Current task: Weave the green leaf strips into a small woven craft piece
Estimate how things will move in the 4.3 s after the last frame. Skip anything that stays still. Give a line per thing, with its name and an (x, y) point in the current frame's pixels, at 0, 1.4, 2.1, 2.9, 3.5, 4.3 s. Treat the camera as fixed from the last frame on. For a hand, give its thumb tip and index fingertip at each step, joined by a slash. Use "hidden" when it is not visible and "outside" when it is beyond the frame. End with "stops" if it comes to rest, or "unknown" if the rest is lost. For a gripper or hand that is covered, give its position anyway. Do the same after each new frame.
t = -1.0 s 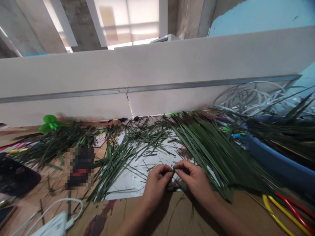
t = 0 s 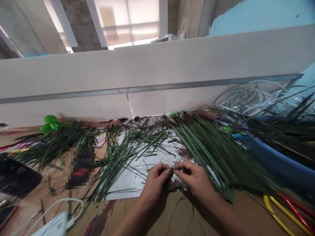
left hand: (173, 170)/(170, 173) (172, 173)/(170, 173) (169, 171)/(169, 172) (172, 171)/(172, 177) (174, 179)/(171, 169) (174, 169)/(170, 169)
right hand: (175, 170)/(174, 171) (179, 164)/(177, 163) (180, 161)/(180, 162) (178, 163)/(179, 165) (186, 154)/(187, 155) (184, 155)/(183, 151)

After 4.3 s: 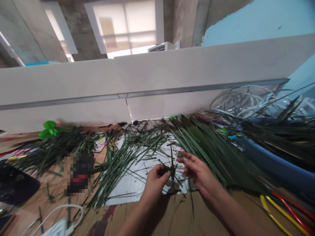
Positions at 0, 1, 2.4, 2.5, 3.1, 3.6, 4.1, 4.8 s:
woven green leaf craft piece: (173, 172) (173, 174) (173, 171) (173, 171) (173, 172) (171, 170) (166, 176) (172, 176)
left hand: (173, 171)/(170, 172) (173, 172)/(169, 172) (162, 165)/(161, 167) (163, 166)/(161, 168) (159, 163)/(160, 160) (174, 173)/(173, 165) (167, 169)/(165, 174) (169, 186)/(168, 189)
right hand: (182, 158)/(181, 154) (174, 168)/(173, 163) (172, 174)/(172, 174) (172, 175)/(171, 174) (172, 176)/(170, 173) (171, 174)/(169, 168) (167, 180)/(167, 177) (176, 167)/(174, 163)

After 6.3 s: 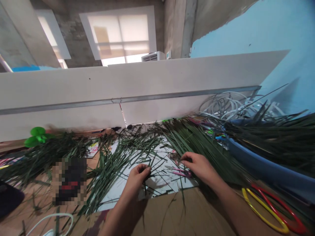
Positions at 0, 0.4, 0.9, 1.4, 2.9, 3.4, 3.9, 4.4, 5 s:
woven green leaf craft piece: (148, 174) (143, 173) (143, 174) (145, 173) (144, 174) (150, 174) (155, 178) (145, 175) (145, 173)
small pink-handled scissors: (180, 172) (176, 166) (181, 159) (184, 157) hidden hidden hidden hidden hidden
left hand: (153, 167)/(149, 171) (149, 165)/(145, 171) (149, 164)/(145, 171) (151, 166)/(147, 171) (150, 166)/(146, 170) (151, 173)/(151, 175) (154, 179)/(155, 181) (150, 165)/(146, 170) (146, 165)/(146, 164)
right hand: (182, 162)/(181, 163) (182, 171)/(180, 172) (184, 161)/(179, 158) (182, 149)/(179, 156) (170, 174)/(170, 178) (169, 171)/(166, 170) unknown

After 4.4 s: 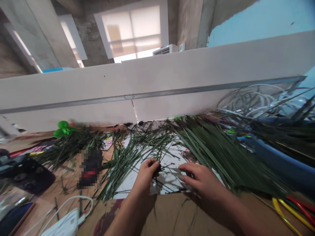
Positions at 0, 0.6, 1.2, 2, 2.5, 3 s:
woven green leaf craft piece: (157, 170) (157, 168) (170, 180) (171, 167) (166, 166) (160, 163)
left hand: (162, 161)/(158, 165) (159, 160)/(158, 159) (173, 172)/(171, 162) (172, 167)/(171, 166) (164, 162)/(165, 162) (158, 159)/(162, 158)
right hand: (182, 174)/(177, 170) (187, 163)/(186, 161) (180, 177)/(172, 172) (182, 171)/(180, 172) (184, 171)/(177, 169) (177, 179)/(171, 177)

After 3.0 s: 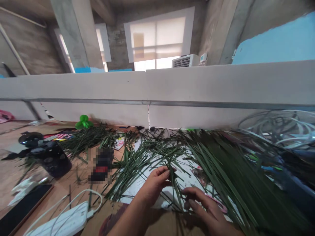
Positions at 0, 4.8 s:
woven green leaf craft piece: (172, 176) (153, 163)
right hand: (190, 198)/(183, 193) (151, 160)/(153, 161)

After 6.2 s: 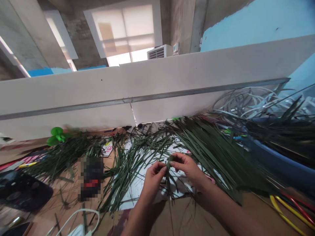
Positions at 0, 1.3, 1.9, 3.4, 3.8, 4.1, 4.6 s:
right hand: (170, 162)/(170, 160) (170, 162)/(171, 164) (170, 159)/(173, 163) (167, 166)/(168, 165) (168, 166)/(168, 167) (168, 166)/(168, 167) (170, 167)/(170, 170)

